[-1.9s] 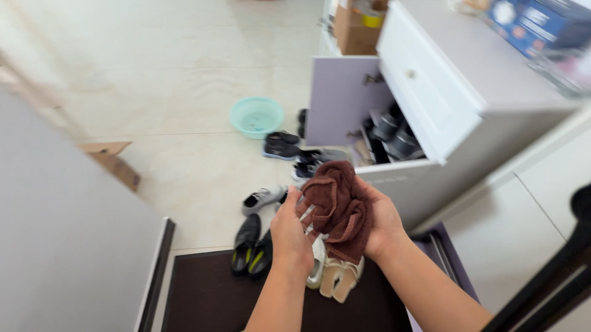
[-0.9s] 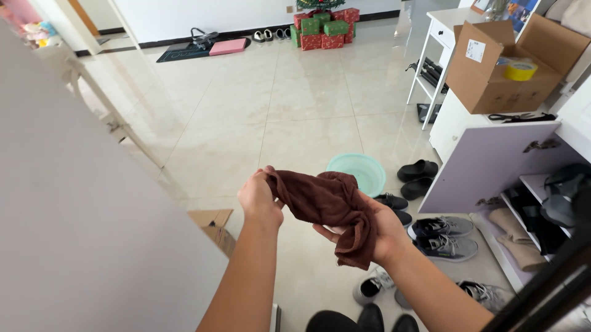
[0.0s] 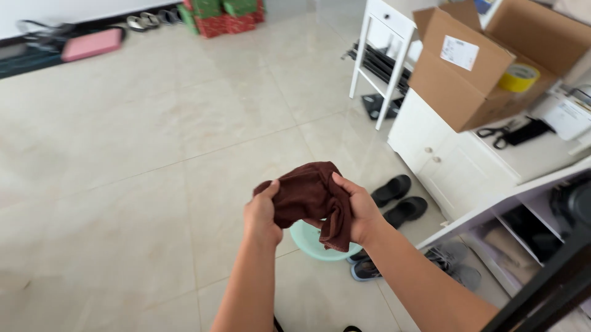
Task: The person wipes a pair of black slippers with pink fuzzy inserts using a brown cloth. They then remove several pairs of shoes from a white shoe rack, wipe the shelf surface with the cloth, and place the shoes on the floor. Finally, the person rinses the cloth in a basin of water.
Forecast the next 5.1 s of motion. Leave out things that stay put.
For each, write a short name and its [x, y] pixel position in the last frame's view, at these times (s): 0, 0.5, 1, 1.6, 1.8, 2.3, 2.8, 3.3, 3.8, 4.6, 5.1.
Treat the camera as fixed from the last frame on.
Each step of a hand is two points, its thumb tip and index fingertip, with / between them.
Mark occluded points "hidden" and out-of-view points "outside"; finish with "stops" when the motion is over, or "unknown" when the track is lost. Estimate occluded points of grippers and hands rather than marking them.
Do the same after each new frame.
brown cloth: [310, 197] [328, 163] [317, 185] [319, 202] [320, 201] [321, 200] [315, 198] [315, 201] [320, 198] [317, 205] [322, 198]
left hand: [273, 180]/[276, 185] [294, 133]/[304, 143] [303, 165]/[305, 169] [306, 204]/[305, 192] [310, 201]/[313, 201] [321, 193]/[322, 194] [308, 182]/[304, 186] [313, 194]/[317, 200] [315, 195]/[315, 195] [316, 196]/[317, 197] [317, 195]/[317, 199]
right hand: [334, 174]/[313, 181] [360, 152]/[351, 164] [338, 185]/[336, 188] [319, 211]/[329, 199] [325, 213]/[330, 204] [323, 187]/[325, 186] [332, 194]/[337, 192] [320, 196]/[323, 195] [322, 191]/[323, 194] [320, 198]/[321, 197] [320, 188]/[322, 191]

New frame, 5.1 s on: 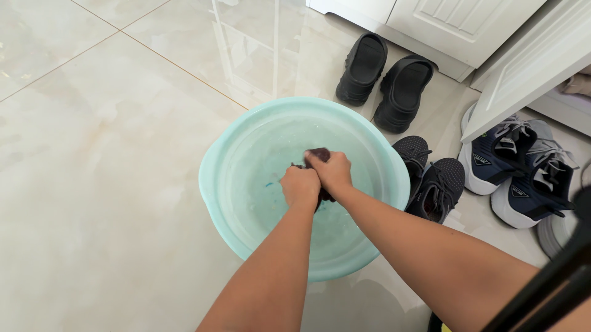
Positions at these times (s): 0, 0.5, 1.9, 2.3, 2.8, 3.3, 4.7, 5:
brown cloth: [319, 173] [298, 188] [326, 179] [319, 170] [322, 174] hidden hidden hidden
left hand: [305, 173]/[307, 180] [280, 188]/[260, 183] [342, 165]/[333, 173] [340, 180]/[337, 179] [342, 185]/[333, 185] [330, 185]/[329, 188] unknown
right hand: [307, 153]/[310, 158] [314, 195]/[334, 173] [314, 148]/[314, 150] [304, 138]/[298, 130] [298, 134]/[312, 161] [308, 151]/[313, 160] unknown

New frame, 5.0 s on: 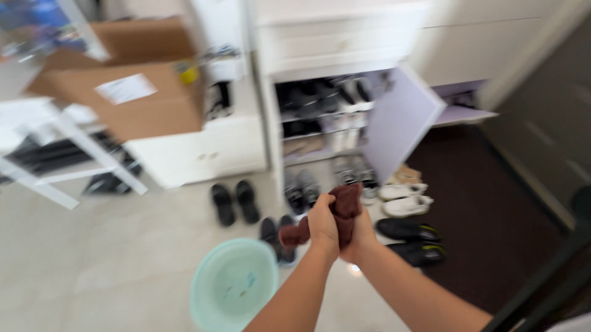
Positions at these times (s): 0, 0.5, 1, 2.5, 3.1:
brown cloth: [338, 212] [505, 193] [559, 102] [571, 64] [520, 61]
left hand: [328, 197]/[338, 202] [484, 168]/[492, 173] [564, 73]/[550, 94] [535, 29]/[528, 34] [510, 54]/[501, 60]
right hand: [357, 194]/[332, 201] [536, 172]/[530, 166] [586, 83]/[564, 79] outside/[590, 55] [533, 51]/[528, 56]

